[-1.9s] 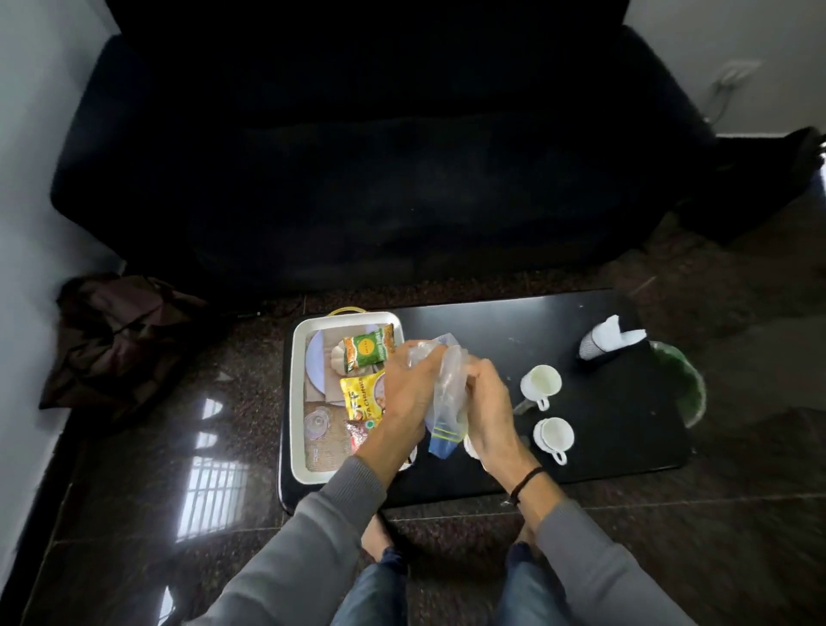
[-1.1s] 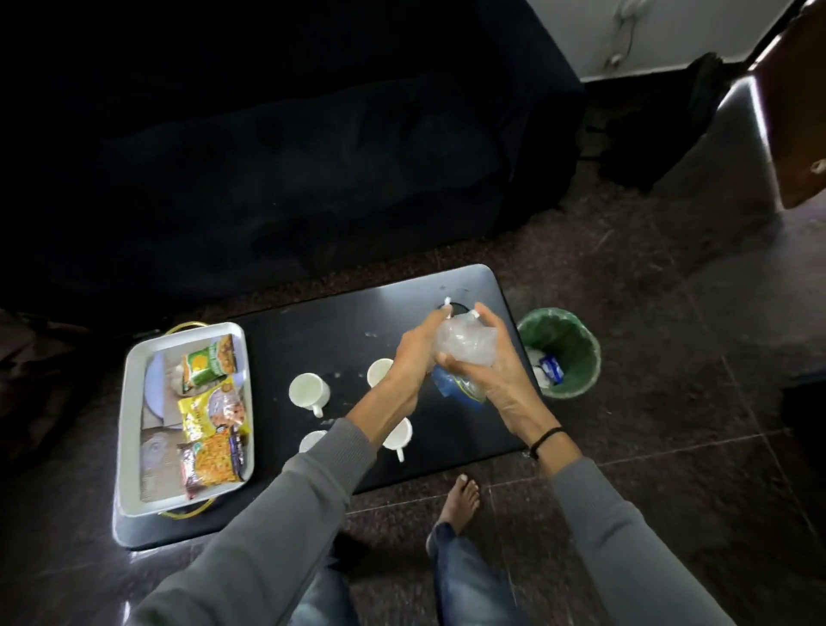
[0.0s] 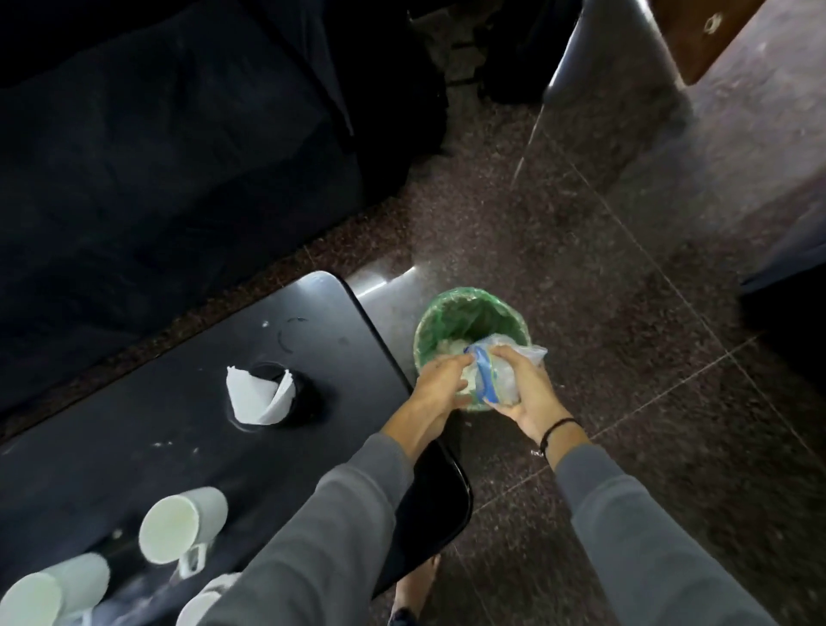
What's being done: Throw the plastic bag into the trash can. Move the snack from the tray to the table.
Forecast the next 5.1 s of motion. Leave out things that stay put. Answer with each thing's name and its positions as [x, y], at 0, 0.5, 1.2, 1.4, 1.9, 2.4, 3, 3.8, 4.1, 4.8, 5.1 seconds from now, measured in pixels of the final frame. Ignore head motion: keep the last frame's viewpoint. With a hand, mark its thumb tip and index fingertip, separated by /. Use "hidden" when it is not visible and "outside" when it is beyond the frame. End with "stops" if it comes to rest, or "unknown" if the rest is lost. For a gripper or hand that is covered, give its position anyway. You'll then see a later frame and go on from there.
clear plastic bag with blue strip: [497, 369] [461, 353] [461, 353] [461, 353] hidden hidden hidden hidden hidden hidden hidden
green snack packet: outside outside outside outside outside outside outside outside [27, 495] [1, 500] outside
left hand: [472, 358]/[476, 361] [452, 366]/[455, 370] [172, 590]/[210, 576] outside outside outside outside outside outside outside outside
right hand: [491, 349]/[498, 352] [487, 370]/[484, 380] [203, 562]/[194, 580] outside outside outside outside outside [2, 505]/[41, 477] [7, 500]/[39, 475] outside

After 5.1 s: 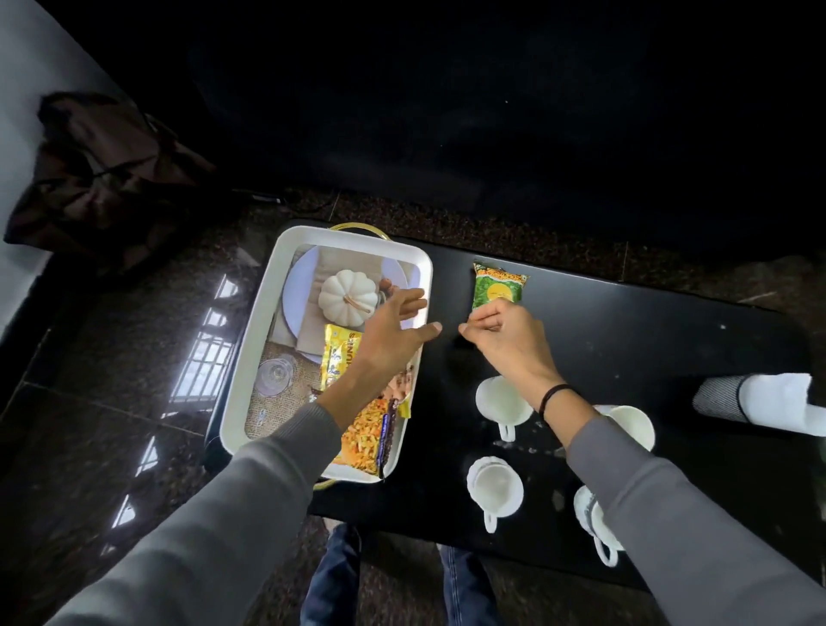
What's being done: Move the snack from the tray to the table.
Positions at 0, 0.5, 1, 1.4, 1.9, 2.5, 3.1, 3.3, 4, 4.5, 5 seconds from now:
yellow soya chunks packet: [351, 359] [368, 362] [401, 300] [530, 308] [573, 319] [569, 320] stops
maroon mixture snack packet: [361, 434] [361, 434] [361, 434] [361, 434] [361, 434] [361, 434] [361, 434] [338, 435] [329, 406] [427, 322] [616, 341]
left hand: [439, 327]/[421, 295] [348, 360]/[334, 365] [366, 280]/[365, 287] [508, 278]/[495, 285] [541, 325]/[532, 297] [536, 328]/[533, 302] [371, 356]/[381, 346] [325, 392]/[299, 398] [320, 369]/[316, 376] [430, 301]/[418, 306] [603, 330]/[586, 323]
right hand: [460, 323]/[469, 318] [373, 354]/[402, 321] [414, 299]/[430, 298] [546, 301]/[546, 310] [584, 317]/[585, 324] [578, 323]/[595, 324] [429, 349]/[437, 338] [347, 401]/[367, 377] [319, 373]/[350, 380] [431, 295]/[439, 314] [612, 318]/[600, 335]

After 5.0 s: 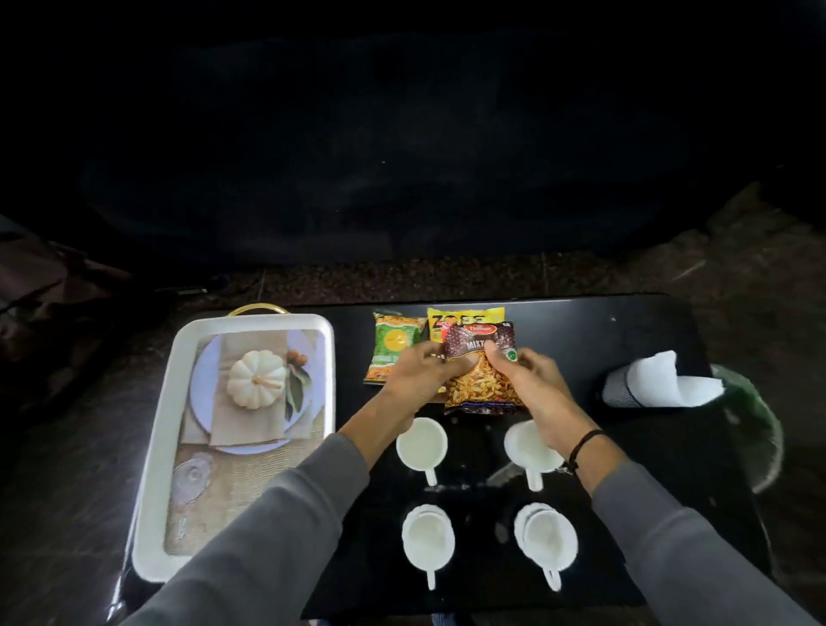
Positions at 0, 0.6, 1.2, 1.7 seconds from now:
maroon mixture snack packet: [480, 368] [543, 344] [542, 349] [548, 346]
left hand: [477, 357]/[464, 353] [534, 346]/[518, 330] [526, 348]/[525, 317] [520, 367]/[515, 362]
right hand: [484, 343]/[486, 359] [559, 342]/[565, 342] [551, 350]/[563, 338] [541, 368]/[543, 362]

